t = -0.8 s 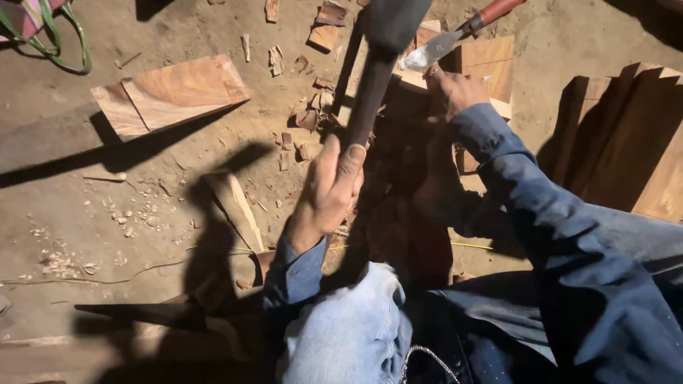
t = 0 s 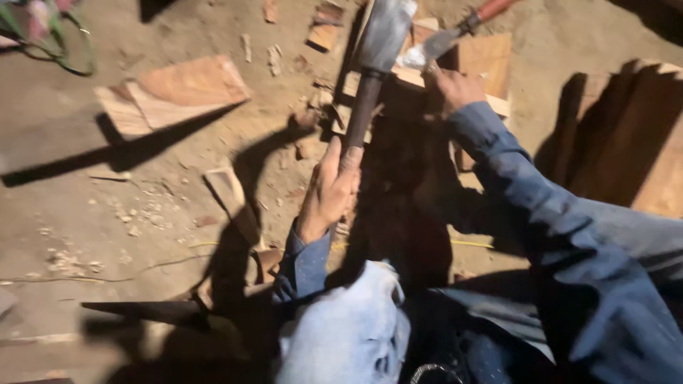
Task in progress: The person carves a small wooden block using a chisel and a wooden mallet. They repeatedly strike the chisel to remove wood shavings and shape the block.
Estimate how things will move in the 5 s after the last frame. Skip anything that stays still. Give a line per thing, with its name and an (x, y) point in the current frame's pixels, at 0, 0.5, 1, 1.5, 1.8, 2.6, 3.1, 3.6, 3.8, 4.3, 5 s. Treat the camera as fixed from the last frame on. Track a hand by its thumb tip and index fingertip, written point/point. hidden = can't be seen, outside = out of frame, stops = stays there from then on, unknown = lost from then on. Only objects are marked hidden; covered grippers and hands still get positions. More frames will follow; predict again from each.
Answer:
metal-headed hammer with dark wooden handle: (368, 91) (354, 114) (338, 161) (340, 163) (339, 162) (338, 153) (340, 151) (339, 151) (339, 153) (339, 156) (337, 127)
small wooden block with saw cut: (446, 95) (444, 89) (431, 87) (425, 88) (435, 85) (447, 81) (427, 94) (434, 83) (428, 76) (430, 98) (430, 97)
left hand: (354, 145)/(356, 152) (351, 160)/(351, 167) (341, 190)/(346, 198) (345, 192)/(351, 207) (345, 191)/(352, 207) (344, 184)/(353, 189) (345, 181)/(354, 185) (344, 180)/(351, 191) (343, 183)/(350, 194) (344, 183)/(354, 187) (341, 167)/(346, 172)
right hand: (424, 118)/(431, 58) (425, 112)/(427, 61) (409, 92)/(393, 63) (465, 6)/outside (398, 75)/(399, 54) (381, 71)/(380, 54) (423, 89)/(397, 49) (429, 77)/(425, 46) (426, 80)/(433, 48) (432, 86)/(420, 57) (434, 110)/(420, 67)

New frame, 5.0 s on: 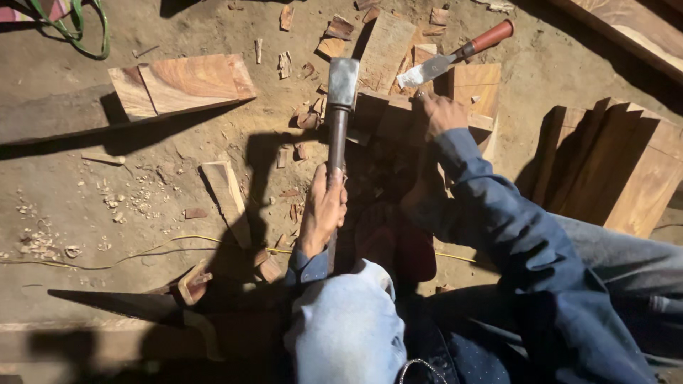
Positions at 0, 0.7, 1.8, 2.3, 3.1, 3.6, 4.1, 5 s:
metal-headed hammer with dark wooden handle: (338, 131) (350, 102) (358, 98) (352, 93) (363, 90) (375, 89) (378, 87) (364, 109)
left hand: (338, 168)/(342, 175) (347, 163)/(355, 157) (354, 156)/(356, 151) (348, 156)/(352, 155) (355, 147)/(354, 141) (362, 150)/(355, 140) (363, 145)/(359, 153) (363, 139)/(352, 136)

